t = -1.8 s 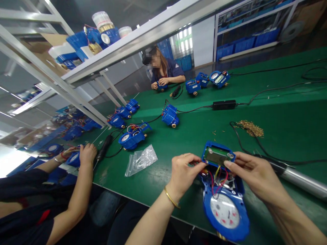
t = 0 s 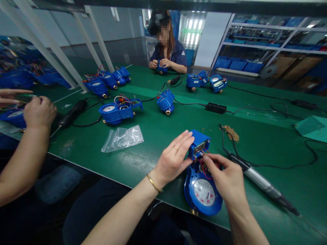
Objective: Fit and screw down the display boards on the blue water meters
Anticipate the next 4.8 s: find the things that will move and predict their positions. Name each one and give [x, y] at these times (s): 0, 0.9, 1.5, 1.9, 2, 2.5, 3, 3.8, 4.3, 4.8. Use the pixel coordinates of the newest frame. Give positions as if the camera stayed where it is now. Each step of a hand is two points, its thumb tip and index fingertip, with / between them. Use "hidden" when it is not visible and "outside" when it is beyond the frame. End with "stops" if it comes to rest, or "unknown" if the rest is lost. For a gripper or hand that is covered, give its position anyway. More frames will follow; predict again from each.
LCD display board in blue frame: [199, 145] [199, 147] [198, 147] [196, 147] [196, 147] [195, 147] [195, 147] [195, 150] [198, 152] [198, 151]
left hand: [193, 155]/[197, 139] [194, 158]/[196, 140] [193, 157]/[195, 140] [193, 158]/[193, 140] [192, 158]/[191, 139] [191, 159]/[189, 138] [195, 160]/[187, 141] [197, 161]/[189, 146] [201, 166]/[197, 147] [206, 162]/[196, 146]
right hand: [203, 156]/[202, 157] [206, 156]/[205, 161] [202, 156]/[203, 158] [201, 158]/[201, 158] [200, 158]/[201, 158] [201, 158]/[201, 160] [201, 159]/[200, 161] [201, 159]/[208, 164] [205, 160]/[207, 145] [205, 160]/[207, 147]

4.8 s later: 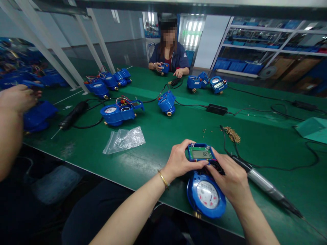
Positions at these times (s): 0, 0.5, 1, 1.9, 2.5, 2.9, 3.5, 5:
LCD display board in blue frame: [200, 153] [200, 153] [200, 155] [203, 158] [202, 159] [201, 155] [202, 156] [205, 160]
left hand: [209, 164]/[199, 148] [208, 164]/[197, 147] [209, 167]/[199, 148] [210, 170]/[203, 147] [211, 171]/[202, 149] [208, 167]/[198, 148] [210, 168]/[199, 147] [212, 174]/[204, 150]
right hand: [207, 162]/[209, 149] [208, 166]/[214, 157] [218, 164]/[222, 169] [219, 167]/[227, 173] [221, 162]/[228, 167] [215, 164]/[216, 168] [215, 163]/[209, 159] [213, 171]/[206, 174]

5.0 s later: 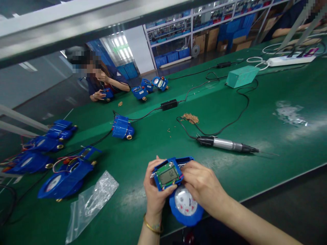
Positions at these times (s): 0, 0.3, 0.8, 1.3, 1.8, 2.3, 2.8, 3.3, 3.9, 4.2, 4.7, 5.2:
LCD display board in blue frame: [167, 175] [165, 174] [163, 171] [163, 172] [169, 172] [184, 170] [180, 166] [181, 167] [185, 169] [186, 170] [187, 171] [189, 171]
left hand: [177, 186]/[164, 163] [174, 185]/[161, 163] [169, 184]/[157, 161] [169, 183]/[157, 161] [174, 184]/[164, 161] [192, 185]/[182, 158] [187, 175]/[178, 158] [190, 180]/[180, 160] [194, 182]/[182, 160] [195, 184]/[183, 160] [196, 185]/[183, 161] [195, 186]/[184, 162]
right hand: [183, 176]/[179, 184] [180, 175]/[171, 165] [175, 175]/[172, 163] [175, 177]/[174, 175] [183, 175]/[179, 178] [186, 178]/[179, 171] [182, 175]/[178, 178] [182, 177]/[177, 173] [202, 190]/[195, 180] [195, 180]/[193, 155] [197, 184]/[195, 155] [191, 186]/[187, 159]

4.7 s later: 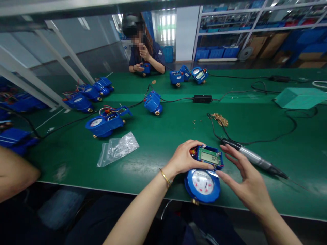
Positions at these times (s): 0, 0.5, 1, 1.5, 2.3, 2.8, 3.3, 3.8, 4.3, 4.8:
LCD display board in blue frame: [209, 157] [210, 158] [211, 158] [219, 160] [218, 159] [215, 158] [216, 157] [213, 158] [211, 157] [215, 157]
blue water meter with white dial: [203, 174] [201, 175] [200, 176] stops
left hand: [215, 170]/[207, 148] [215, 170]/[209, 149] [203, 168]/[207, 146] [211, 172]/[201, 148] [203, 166]/[203, 166] [198, 163]/[201, 167] [199, 162]/[199, 165] [200, 159]/[200, 162] [199, 158]/[200, 159] [211, 170]/[204, 166]
right hand: [216, 170]/[223, 147] [209, 170]/[210, 148] [208, 165]/[210, 148] [214, 169]/[221, 150] [213, 170]/[222, 150] [212, 167]/[217, 148] [211, 166]/[217, 147] [208, 166]/[214, 147] [206, 166]/[211, 147] [210, 166]/[218, 146]

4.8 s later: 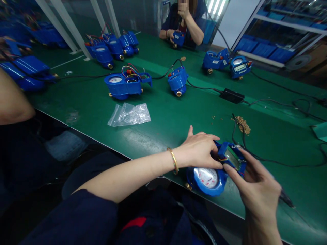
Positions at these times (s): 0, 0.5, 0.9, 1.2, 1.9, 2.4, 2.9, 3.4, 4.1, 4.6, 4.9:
LCD display board in blue frame: [232, 158] [232, 159] [228, 158] [228, 158] [230, 159] [229, 159] [229, 160] [228, 159] [227, 158] [222, 156] [222, 155]
left hand: [224, 168]/[215, 162] [221, 160]/[216, 159] [216, 156]/[212, 158] [215, 156]/[212, 158] [212, 154]/[217, 156] [212, 149]/[214, 154] [215, 153]/[216, 155] [212, 163]/[214, 162] [220, 162]/[229, 147] [219, 164]/[222, 145] [228, 170]/[229, 149]
right hand: [225, 164]/[239, 149] [224, 165]/[235, 150] [218, 160]/[232, 147] [217, 156]/[231, 147] [219, 158]/[232, 149] [218, 159]/[231, 149] [219, 159]/[232, 149] [218, 159]/[230, 150] [216, 155]/[227, 148] [220, 165]/[231, 146] [219, 164]/[234, 144]

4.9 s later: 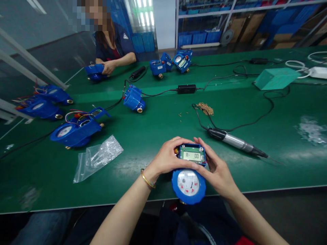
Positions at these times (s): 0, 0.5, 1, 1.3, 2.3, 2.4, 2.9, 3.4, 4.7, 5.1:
LCD display board in blue frame: [192, 154] [192, 152] [188, 151] [186, 150] [191, 153] [192, 153] [195, 153] [196, 155] stops
blue water meter with white dial: [189, 174] [189, 171] [186, 171] [185, 170] [191, 172] [192, 172] [196, 173] stops
left hand: [200, 168]/[195, 145] [201, 166]/[197, 145] [196, 164]/[191, 144] [194, 162]/[189, 142] [199, 166]/[193, 144] [201, 167]/[195, 145] [205, 169]/[197, 145] [206, 169]/[198, 146] [206, 171]/[202, 148] [207, 171]/[203, 147]
right hand: [193, 164]/[198, 138] [195, 172]/[202, 140] [216, 164]/[204, 161] [218, 152]/[198, 151] [205, 166]/[200, 156] [206, 163]/[199, 157] [209, 161]/[209, 163] [202, 156]/[202, 162] [214, 162]/[213, 162] [213, 161]/[211, 149]

